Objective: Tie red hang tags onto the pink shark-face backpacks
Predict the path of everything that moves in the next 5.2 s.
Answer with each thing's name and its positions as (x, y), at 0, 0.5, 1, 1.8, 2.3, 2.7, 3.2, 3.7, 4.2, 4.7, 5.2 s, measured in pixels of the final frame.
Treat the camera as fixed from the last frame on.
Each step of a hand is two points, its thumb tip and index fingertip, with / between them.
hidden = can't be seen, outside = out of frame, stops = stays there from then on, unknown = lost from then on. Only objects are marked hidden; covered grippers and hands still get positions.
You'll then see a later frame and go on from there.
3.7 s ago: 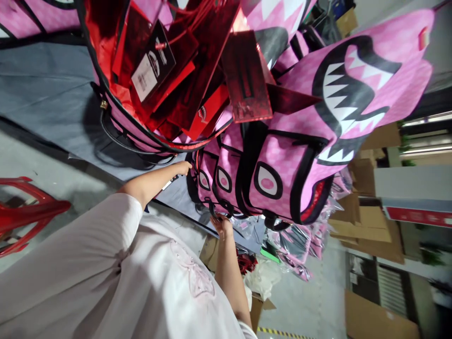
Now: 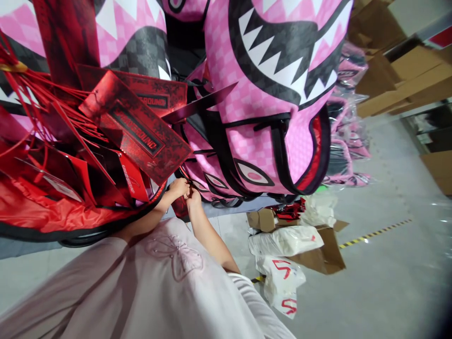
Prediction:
red hang tag set with barcode card: (181, 206) (187, 206) (185, 201) (180, 202) (181, 203) (174, 190) (163, 188) (164, 187) (166, 186) (167, 183) (170, 178)

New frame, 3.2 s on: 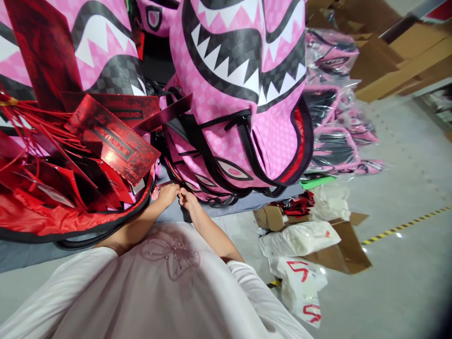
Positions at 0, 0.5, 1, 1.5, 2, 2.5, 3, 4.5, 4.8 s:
red hang tag set with barcode card: (158, 192) (159, 191) (161, 190) (162, 187) (164, 182) (164, 183) (159, 188) stops

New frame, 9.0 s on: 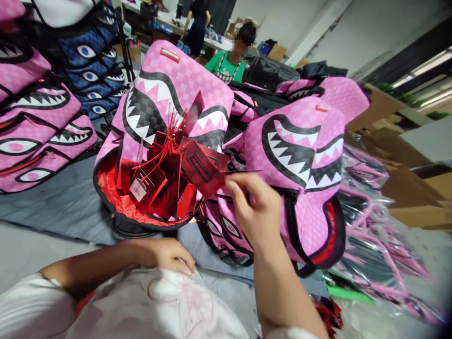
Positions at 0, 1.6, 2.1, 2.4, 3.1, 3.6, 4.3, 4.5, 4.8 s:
red hang tag set with barcode card: (205, 169) (211, 250) (205, 272) (199, 265) (219, 256) (220, 259) (220, 262) (216, 266) (215, 266)
left hand: (186, 279)/(191, 285) (226, 270)/(251, 267) (215, 266)/(222, 267) (210, 255)/(212, 256) (220, 249)/(221, 250) (224, 255)/(226, 258) (223, 267)/(232, 255) (226, 259)/(229, 254) (226, 258)/(229, 257)
right hand: (228, 185)/(222, 188) (227, 249)/(228, 256) (212, 266)/(206, 268) (208, 264)/(202, 263) (235, 263)/(230, 254) (236, 266)/(234, 263) (237, 268)/(239, 273) (236, 269)/(237, 273) (235, 273)/(236, 273)

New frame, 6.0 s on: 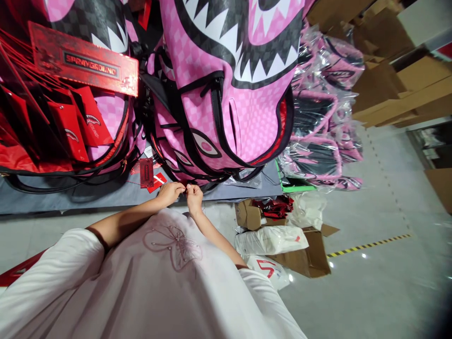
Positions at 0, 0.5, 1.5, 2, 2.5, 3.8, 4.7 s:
red hang tag set with barcode card: (177, 195) hidden hidden hidden hidden hidden (166, 190)
left hand: (182, 189)/(186, 190) (183, 192)/(182, 191) (181, 193)/(182, 194) (181, 194)/(180, 195) (180, 193)/(181, 194) (181, 193)/(182, 194) (142, 187)/(145, 182)
right hand: (188, 183)/(188, 190) (187, 185)/(187, 191) (185, 187)/(185, 192) (184, 188)/(185, 193) (185, 187)/(186, 193) (185, 187)/(186, 193) (195, 187)/(195, 183)

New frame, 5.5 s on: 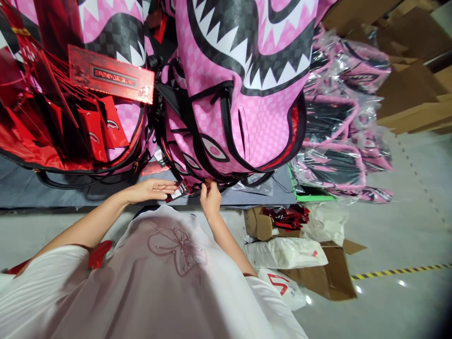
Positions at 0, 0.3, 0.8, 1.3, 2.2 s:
red hang tag set with barcode card: (176, 192) (184, 191) (177, 176) (179, 196) (194, 200)
left hand: (169, 197)/(176, 187) (182, 196)/(189, 188) (198, 186)/(201, 185) (208, 183)/(209, 186) (200, 183)/(201, 183)
right hand: (204, 184)/(204, 181) (208, 183)/(207, 183) (211, 186)/(209, 185) (214, 187)/(210, 188) (212, 194)/(212, 197)

